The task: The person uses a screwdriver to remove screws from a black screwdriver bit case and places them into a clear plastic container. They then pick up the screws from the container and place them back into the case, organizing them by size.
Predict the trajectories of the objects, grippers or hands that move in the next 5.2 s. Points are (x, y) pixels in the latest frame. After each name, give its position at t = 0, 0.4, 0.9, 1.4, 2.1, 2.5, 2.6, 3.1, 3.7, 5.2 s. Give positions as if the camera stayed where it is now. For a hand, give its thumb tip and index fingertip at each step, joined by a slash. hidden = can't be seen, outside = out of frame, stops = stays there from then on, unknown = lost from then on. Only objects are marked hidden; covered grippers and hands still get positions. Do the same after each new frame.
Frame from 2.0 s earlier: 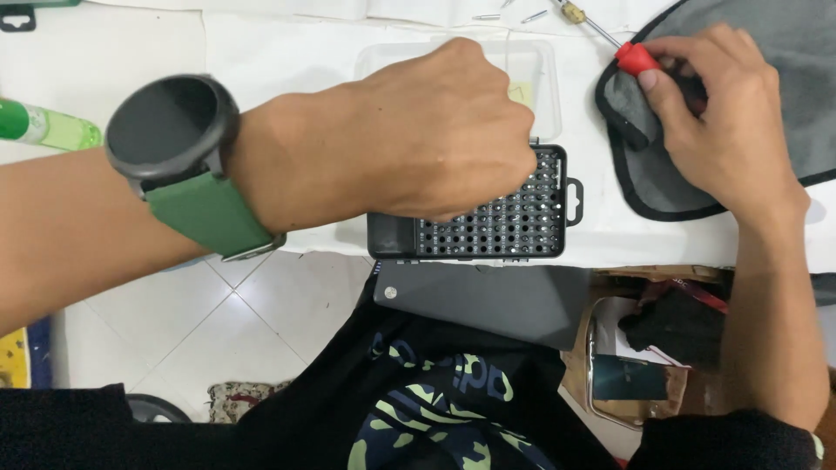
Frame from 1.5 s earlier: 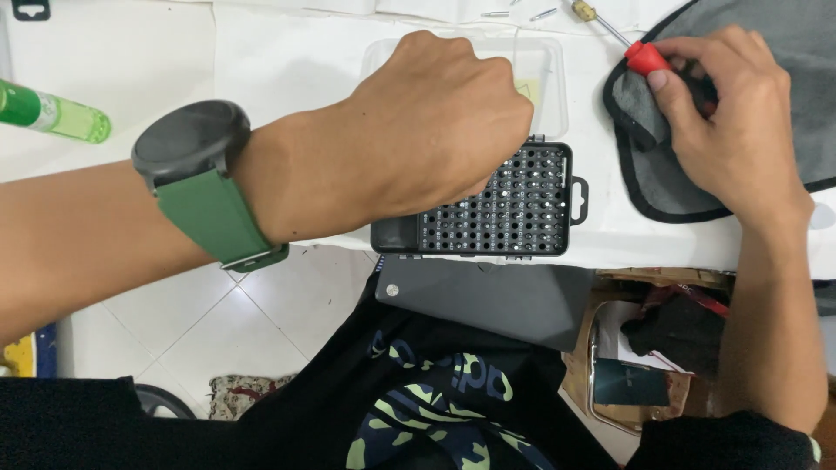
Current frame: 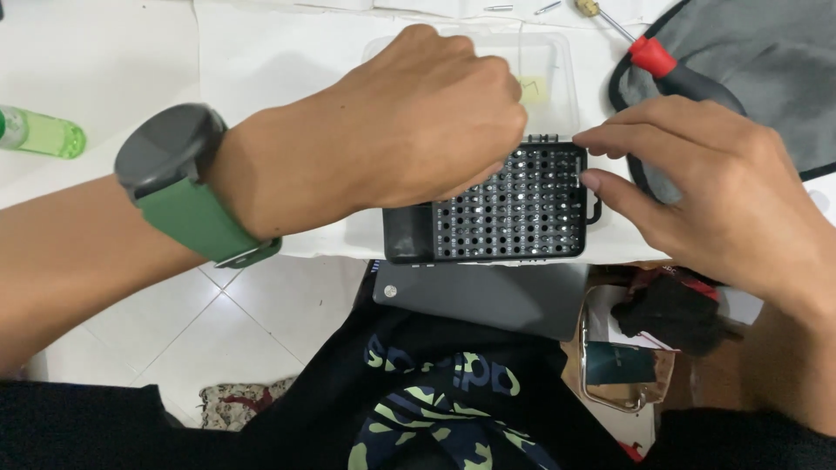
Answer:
black screwdriver bit case with clear lid: (486, 206) (486, 212) (486, 206) (486, 206) (464, 188) (435, 179) (435, 179) (413, 185) (427, 178) (448, 167)
left hand: (475, 136)/(442, 150) (514, 107)/(526, 133) (503, 106)/(523, 126) (483, 154)/(457, 130) (440, 121)/(448, 125) (419, 171)/(431, 128) (419, 172)/(430, 129) (417, 174)/(427, 129) (416, 169)/(429, 121) (416, 157)/(427, 124)
right hand: (591, 177)/(587, 141) (595, 165)/(605, 137) (613, 177)/(611, 138) (595, 166)/(589, 125) (493, 144)/(468, 125) (477, 173)/(468, 135) (469, 171)/(465, 135) (448, 167)/(469, 143) (438, 144)/(445, 126) outside

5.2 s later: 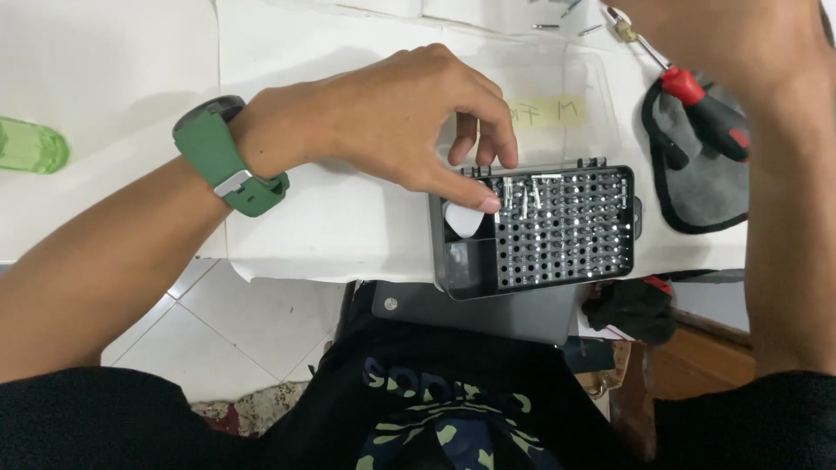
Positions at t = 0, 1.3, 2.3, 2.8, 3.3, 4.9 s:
black screwdriver bit case with clear lid: (538, 228) (502, 248) (495, 248) (528, 236) (535, 232) (538, 230)
left hand: (492, 212)/(498, 175) (488, 226)/(460, 165) (484, 224)/(471, 166) (488, 227)/(469, 170) (484, 230)/(473, 173) (489, 223)/(475, 172)
right hand: outside/(677, 36) (512, 219)/(470, 165) (499, 210)/(506, 201) (557, 139)/(547, 133) (561, 128)/(554, 79) (599, 16)/(612, 12)

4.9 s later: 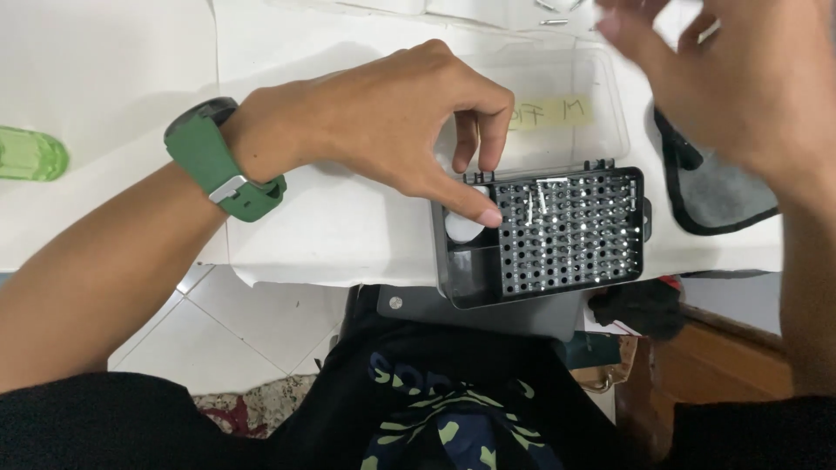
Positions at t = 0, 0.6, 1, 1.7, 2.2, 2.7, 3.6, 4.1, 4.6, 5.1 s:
black screwdriver bit case with clear lid: (541, 235) (529, 238) (530, 240) (526, 240) (518, 243) (524, 241) (529, 240) (527, 242) (526, 240) (543, 235)
right hand: (608, 11)/(622, 6) (554, 226)/(551, 189) (553, 225)/(554, 190) (545, 198)/(565, 192) (554, 194)/(542, 177) (546, 195)/(535, 171) (562, 191)/(576, 198) (564, 188)/(584, 201) (573, 179)/(596, 196) unknown

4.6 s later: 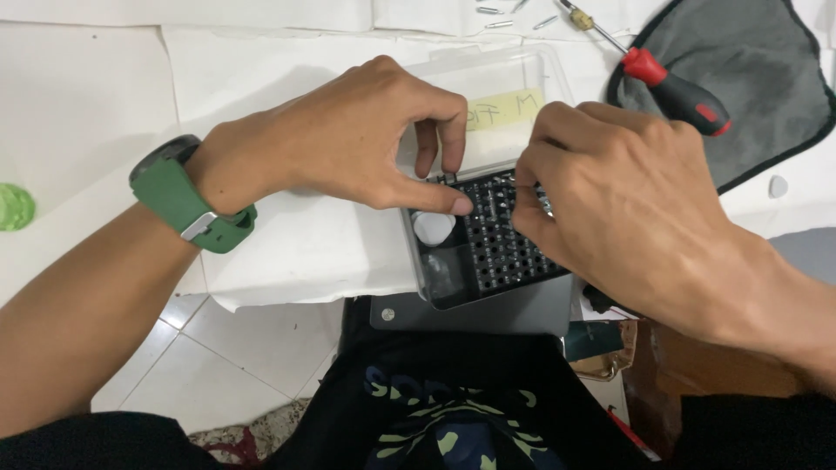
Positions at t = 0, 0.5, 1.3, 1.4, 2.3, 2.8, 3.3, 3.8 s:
black screwdriver bit case with clear lid: (499, 238) (514, 231) (506, 237) (505, 237) (513, 231) (504, 226) (507, 221) (490, 216)
left hand: (465, 219)/(442, 179) (465, 219)/(444, 180) (464, 220)/(444, 180) (467, 224)/(444, 181) (464, 222)/(443, 185) (438, 40)/(388, 63) (528, 296)/(507, 228) (502, 303)/(494, 273)

